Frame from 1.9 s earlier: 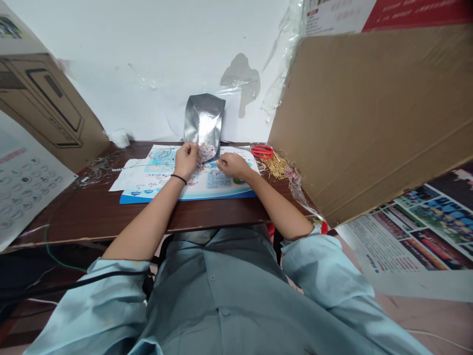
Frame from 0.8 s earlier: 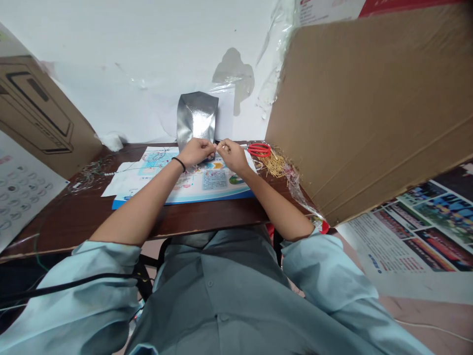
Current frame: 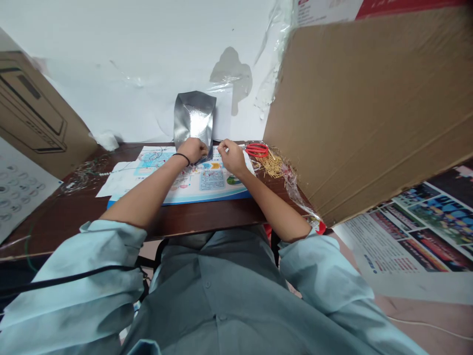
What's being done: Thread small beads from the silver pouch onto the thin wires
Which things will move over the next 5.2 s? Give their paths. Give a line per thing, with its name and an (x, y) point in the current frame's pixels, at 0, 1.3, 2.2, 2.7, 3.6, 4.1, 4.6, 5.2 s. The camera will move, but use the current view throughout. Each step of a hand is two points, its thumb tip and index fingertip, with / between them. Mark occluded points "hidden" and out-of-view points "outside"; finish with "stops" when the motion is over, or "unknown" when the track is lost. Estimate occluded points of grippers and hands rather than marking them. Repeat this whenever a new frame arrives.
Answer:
thin wire with small beads: (217, 147) (207, 157) (207, 158) (205, 160) (206, 160) (214, 146) (216, 147) (210, 156)
left hand: (207, 153)/(205, 151) (208, 161)/(205, 158) (209, 160)/(206, 160) (211, 159)/(205, 163) (203, 152)/(197, 158) (206, 153)/(203, 157) (208, 153)/(206, 152) (210, 160)/(207, 157)
right hand: (219, 147)/(220, 151) (210, 156)/(210, 161) (209, 158)/(208, 162) (208, 163)/(204, 163) (212, 161)/(210, 161) (219, 147)/(215, 152) (220, 149)/(216, 153) (214, 153)/(212, 159)

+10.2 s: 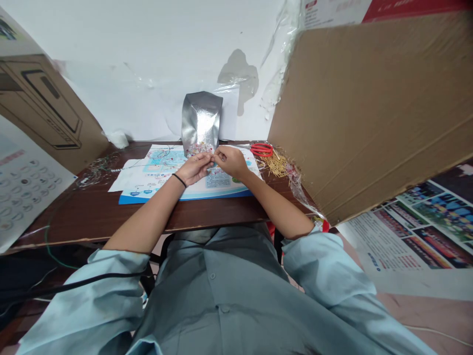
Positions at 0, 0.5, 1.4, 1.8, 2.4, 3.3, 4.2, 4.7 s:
left hand: (216, 156)/(212, 157) (217, 157)/(212, 159) (212, 148)/(201, 153) (199, 140)/(188, 147) (209, 153)/(208, 154) (213, 161)/(208, 160) stops
right hand: (215, 157)/(215, 162) (214, 157)/(213, 162) (215, 159)/(214, 161) (222, 163)/(222, 164) (217, 150)/(217, 153) (216, 150)/(214, 155) (214, 160)/(216, 164) (214, 160)/(215, 164)

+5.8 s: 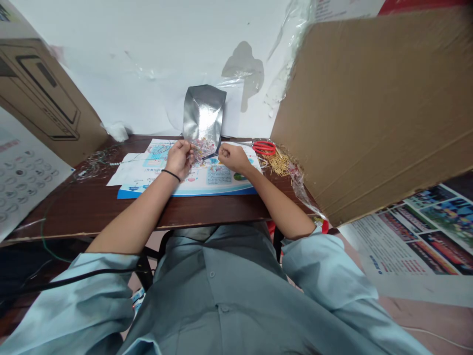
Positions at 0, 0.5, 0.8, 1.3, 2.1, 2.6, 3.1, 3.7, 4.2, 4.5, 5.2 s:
thin wire with small beads: (206, 158) (209, 155) (212, 148) (215, 150) (215, 148) (215, 151) stops
left hand: (196, 140)/(186, 146) (214, 154)/(207, 154) (207, 143)/(205, 145) (213, 148)/(214, 147) (215, 156)/(214, 150) (211, 150)/(211, 152) (214, 154)/(212, 152) stops
right hand: (221, 157)/(220, 159) (210, 159)/(207, 156) (218, 150)/(217, 153) (215, 150)/(214, 156) (217, 148)/(213, 151) (217, 148)/(216, 152) stops

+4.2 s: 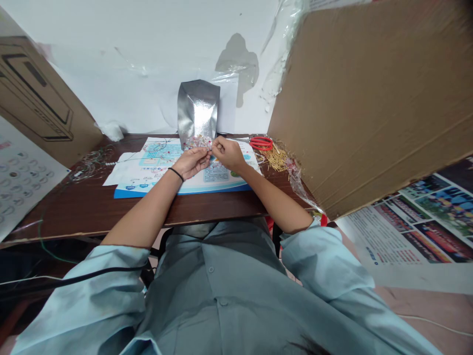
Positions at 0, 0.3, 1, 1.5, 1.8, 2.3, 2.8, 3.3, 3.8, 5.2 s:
left hand: (210, 150)/(206, 151) (212, 149)/(207, 150) (211, 150)/(208, 151) (213, 149)/(208, 152) (211, 148)/(209, 152) (211, 147)/(208, 152) (211, 147)/(209, 152) (214, 147)/(209, 153) (207, 138)/(200, 146) (213, 148)/(206, 149)

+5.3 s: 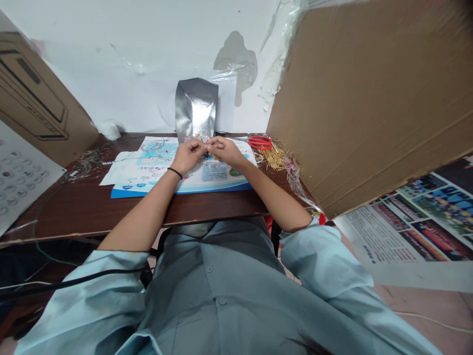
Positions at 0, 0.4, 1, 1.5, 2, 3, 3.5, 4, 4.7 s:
thin wire with small beads: (207, 147) (209, 144) (220, 137) (216, 141) (210, 151) stops
left hand: (212, 148)/(206, 150) (205, 140)/(204, 145) (204, 149)/(204, 149) (211, 153)/(207, 148) (211, 152)/(207, 150) stops
right hand: (202, 147)/(207, 146) (209, 143)/(212, 148) (220, 133)/(219, 137) (215, 137)/(216, 142) (213, 151)/(215, 155) (212, 151)/(215, 155) (212, 152)/(213, 157) (213, 151)/(207, 154) (208, 151)/(206, 151)

